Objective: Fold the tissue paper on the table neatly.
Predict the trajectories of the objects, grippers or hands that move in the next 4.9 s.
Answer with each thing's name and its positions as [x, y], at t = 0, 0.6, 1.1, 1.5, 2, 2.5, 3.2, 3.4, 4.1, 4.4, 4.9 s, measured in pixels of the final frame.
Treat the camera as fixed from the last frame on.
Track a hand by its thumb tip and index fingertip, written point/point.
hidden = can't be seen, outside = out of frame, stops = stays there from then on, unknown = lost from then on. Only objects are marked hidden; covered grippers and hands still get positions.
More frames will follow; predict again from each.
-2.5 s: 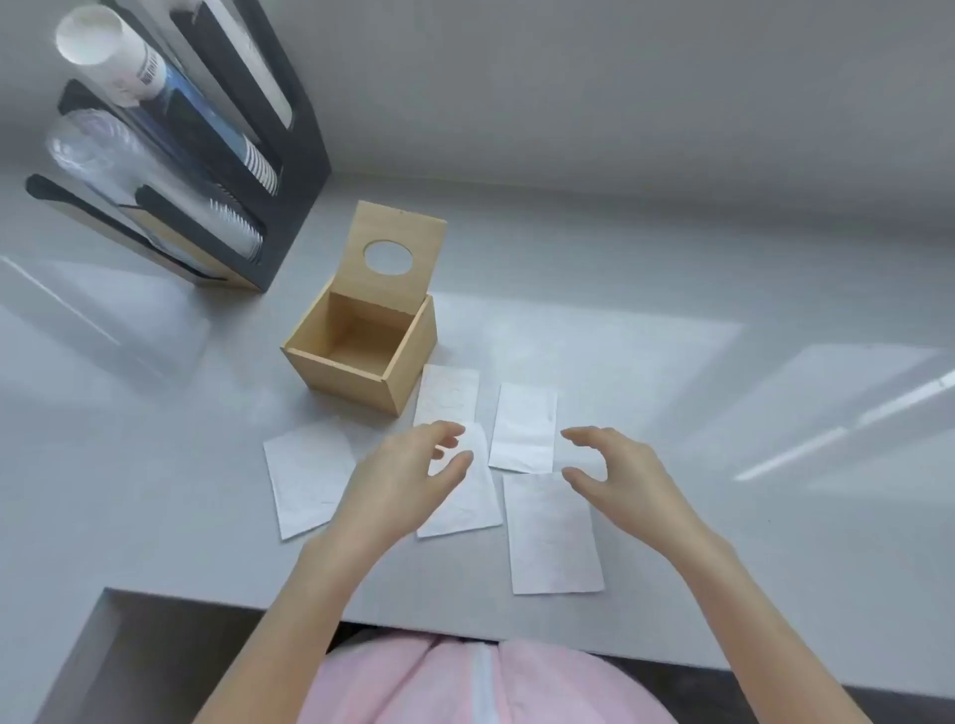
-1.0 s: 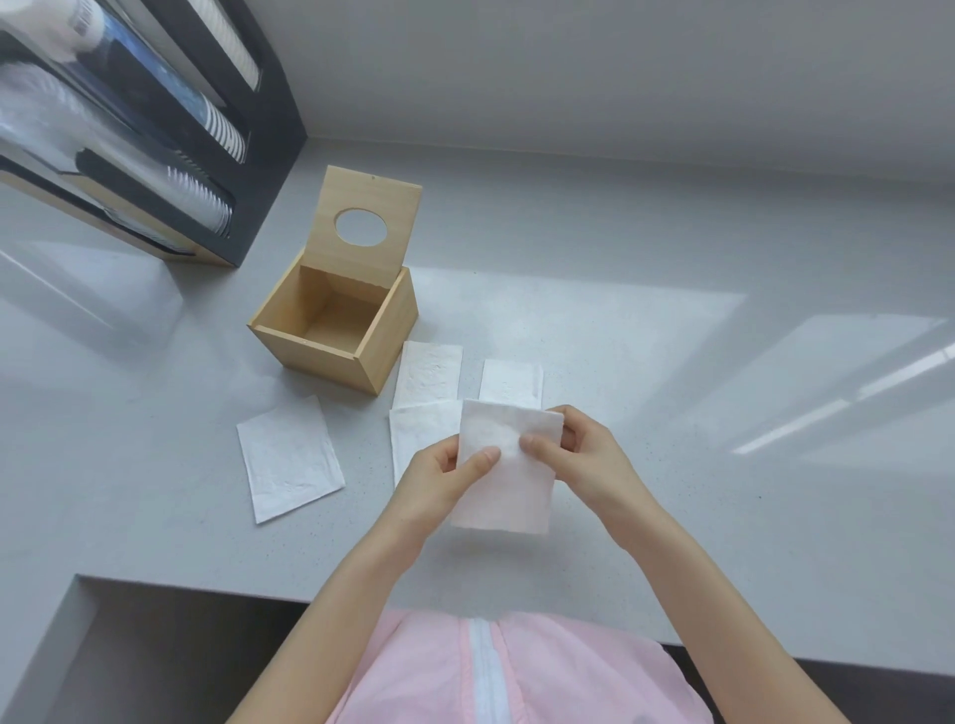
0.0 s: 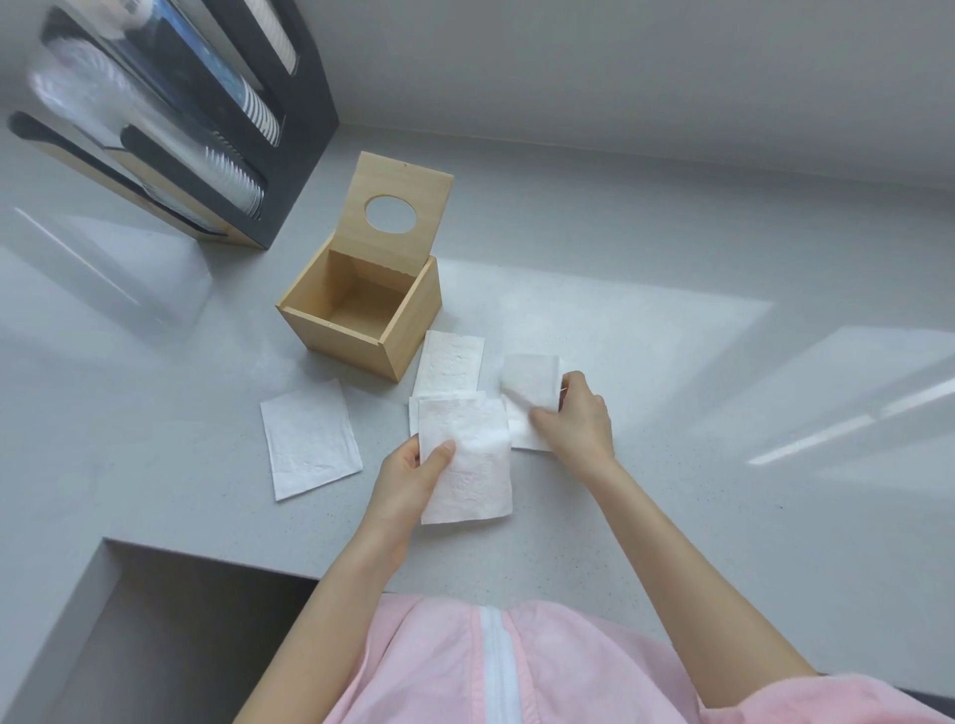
white folded tissue: [466, 460] [457, 460] [443, 457] [432, 460] [386, 452] hidden hidden hidden hidden hidden hidden
white folded tissue: [528, 399] [512, 415] [488, 459] [473, 458] [421, 454] [355, 447] [345, 440] [336, 443] [253, 447] [240, 443] hidden
white folded tissue: [416, 408] [416, 408] [416, 408] [416, 408] [416, 408] [416, 408] [399, 429] [396, 413] [199, 436] [198, 431] [190, 433]
left hand: [452, 440]/[466, 433] [451, 433]/[479, 434] [459, 432]/[489, 434] [445, 430]/[482, 435] [413, 440]/[438, 437] [352, 432]/[374, 432] [342, 428]/[365, 426] [332, 432]/[354, 430] [293, 429]/[329, 434] [274, 419]/[313, 424] [285, 432]/[310, 435]
right hand: [545, 405]/[552, 389] [524, 420]/[531, 371] [493, 452]/[497, 428] [481, 445]/[487, 432] [433, 439]/[442, 430] [476, 425]/[499, 415] [469, 433]/[484, 414] [463, 423]/[472, 416] [330, 436]/[315, 425] [325, 435]/[327, 426] [320, 438]/[323, 424]

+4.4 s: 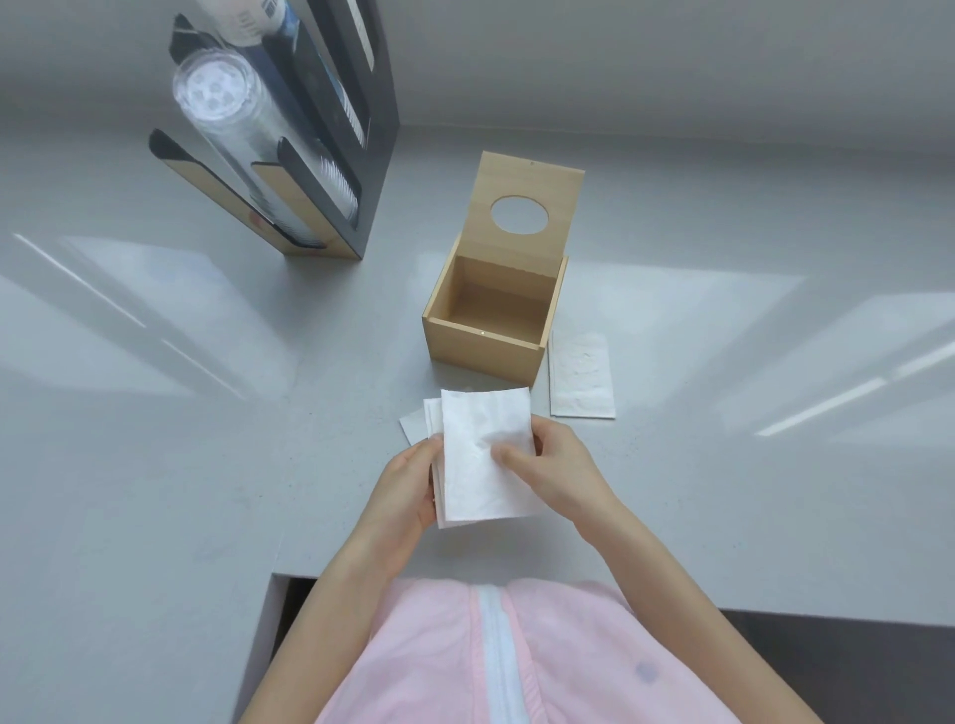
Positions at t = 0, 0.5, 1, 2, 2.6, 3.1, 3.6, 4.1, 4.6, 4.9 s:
white folded tissue: [489, 454] [477, 456] [383, 452] [411, 472] hidden hidden hidden hidden hidden hidden
white folded tissue: [413, 427] [413, 427] [476, 451] [473, 377] [459, 453] [475, 447] [476, 450] [477, 451] [463, 469] [429, 443]
white folded tissue: [582, 375] [582, 375] [582, 375] [582, 375] [582, 375] [582, 375] [578, 375] [588, 386] [509, 418] [476, 449]
left hand: [445, 433]/[486, 435] [457, 446]/[482, 446] [366, 443]/[387, 429] [404, 442]/[435, 429] [432, 443]/[464, 436] [452, 436]/[480, 429] [454, 438]/[481, 429] [453, 440]/[480, 432] stops
right hand: [499, 445]/[489, 435] [492, 448]/[483, 433] [492, 425]/[502, 410] [466, 397]/[451, 374] [474, 448]/[455, 434] [575, 378]/[579, 371] [582, 384]/[612, 375] [595, 396]/[597, 385] [508, 431]/[506, 414] [491, 439]/[490, 459]

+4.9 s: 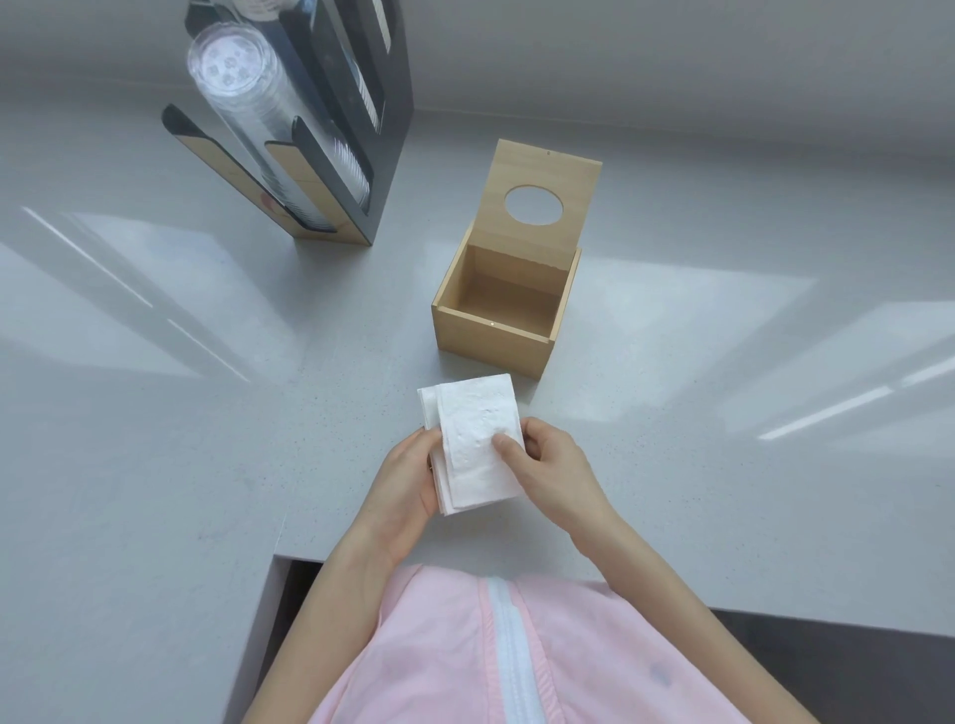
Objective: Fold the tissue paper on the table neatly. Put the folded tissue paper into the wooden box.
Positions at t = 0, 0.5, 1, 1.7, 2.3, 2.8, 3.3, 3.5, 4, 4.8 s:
white folded tissue: [480, 440] [481, 442] [465, 423] [486, 404] [504, 278] [507, 274] [523, 286] [525, 296] [529, 318] [514, 318]
left hand: [451, 428]/[487, 420] [464, 430]/[484, 427] [448, 413]/[468, 404] [438, 378]/[450, 375] [462, 252]/[465, 250] [470, 252]/[470, 250] [480, 258]/[469, 256] [484, 267]/[476, 257] [475, 294]/[493, 285] [484, 311]/[465, 332]
right hand: [497, 431]/[494, 451] [497, 434]/[517, 462] [506, 424]/[519, 408] [531, 411]/[526, 408] [556, 285]/[555, 287] [557, 283]/[555, 288] [578, 269]/[579, 281] [581, 280]/[584, 292] [575, 296]/[567, 288] [541, 325]/[555, 346]

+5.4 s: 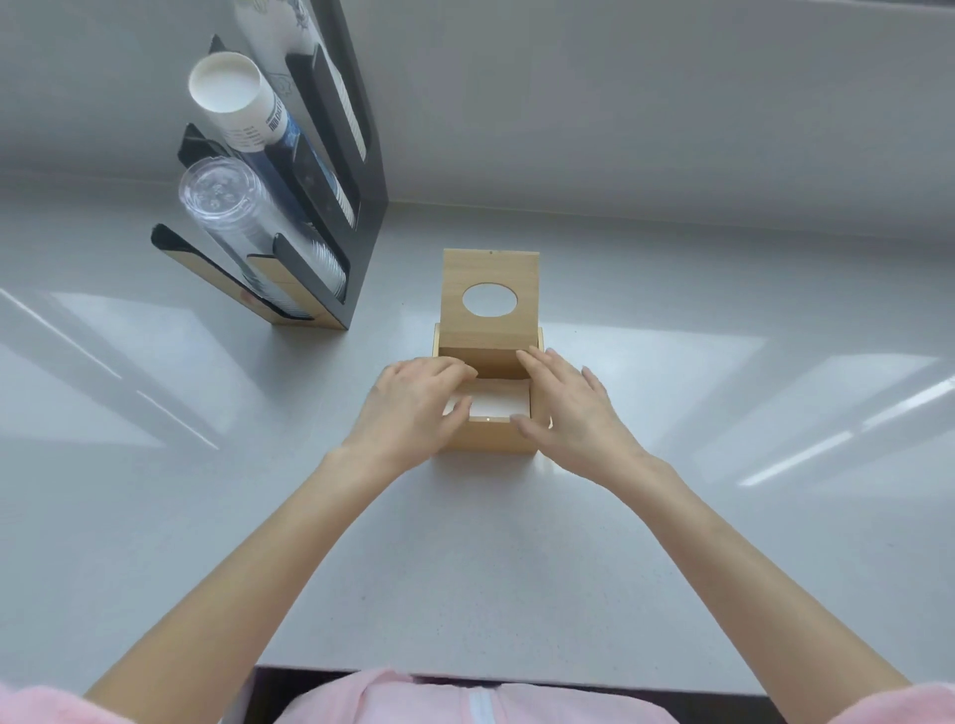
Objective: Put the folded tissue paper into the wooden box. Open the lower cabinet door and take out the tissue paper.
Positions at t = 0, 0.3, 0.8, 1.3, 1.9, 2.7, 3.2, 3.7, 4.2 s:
light gray cabinet door: hidden hidden outside outside [441, 694] [441, 690] outside outside outside
left hand: [470, 392]/[474, 369] [471, 472]/[455, 431] [510, 688]/[466, 599] outside/[481, 722] outside/[509, 668] outside/[511, 680] outside outside outside
right hand: [513, 409]/[516, 345] [530, 484]/[540, 402] [596, 708]/[581, 597] outside outside/[563, 701] outside/[570, 686] outside outside outside

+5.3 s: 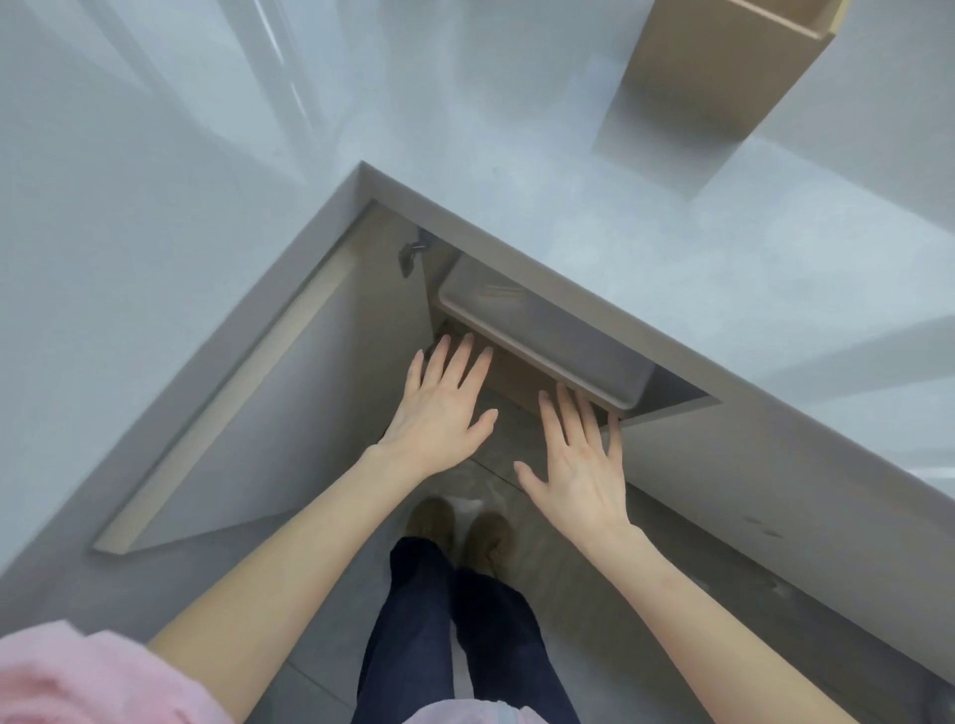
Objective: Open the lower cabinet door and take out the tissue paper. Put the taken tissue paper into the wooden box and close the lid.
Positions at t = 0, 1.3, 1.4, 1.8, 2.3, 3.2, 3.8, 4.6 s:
stack of white tissues: hidden [504, 268] [504, 268] [508, 271] [509, 298] [457, 369] [447, 247] [787, 23]
left hand: [494, 401]/[487, 336] [490, 284]/[475, 265] [491, 284]/[475, 270] [495, 290]/[487, 270] [488, 307]/[480, 297] [469, 352]/[481, 352] [451, 210]/[482, 218] outside
right hand: [521, 480]/[552, 413] [529, 296]/[546, 296] [525, 281]/[540, 290] [508, 287]/[522, 287] [511, 305]/[514, 306] [453, 391]/[483, 367] [463, 310]/[465, 274] [820, 94]/[831, 17]

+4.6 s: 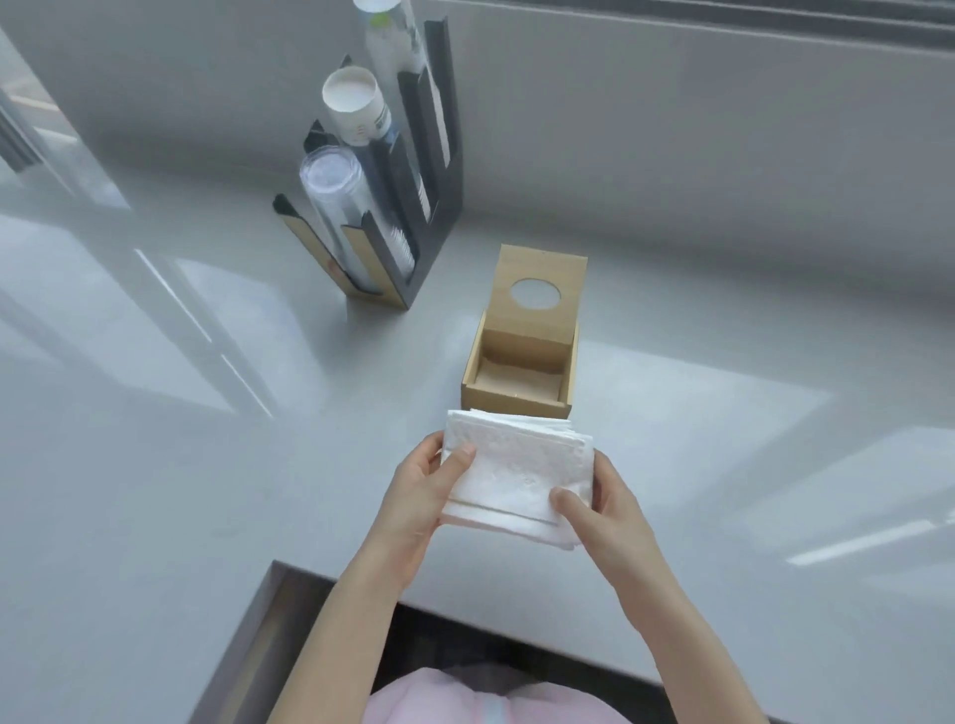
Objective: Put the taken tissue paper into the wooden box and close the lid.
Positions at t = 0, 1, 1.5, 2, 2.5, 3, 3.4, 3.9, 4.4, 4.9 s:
stack of white tissues: [516, 475] [525, 358] [526, 361] [522, 372] [523, 374] [528, 378] [525, 381] [520, 378] stops
left hand: [477, 438]/[486, 429] [486, 327]/[481, 322] [491, 330]/[486, 326] [487, 343]/[491, 346] [480, 345]/[491, 346] [496, 367]/[496, 378] [494, 369]/[505, 381] [500, 363]/[517, 375] [496, 275]/[491, 270] [503, 268]/[500, 264]
right hand: [558, 490]/[546, 445] [566, 350]/[568, 345] [569, 349]/[569, 347] [568, 360]/[559, 360] [571, 366]/[561, 353] [566, 369]/[552, 377] [561, 372]/[549, 377] [542, 360]/[529, 375] [574, 287]/[582, 282] [576, 284]/[577, 279]

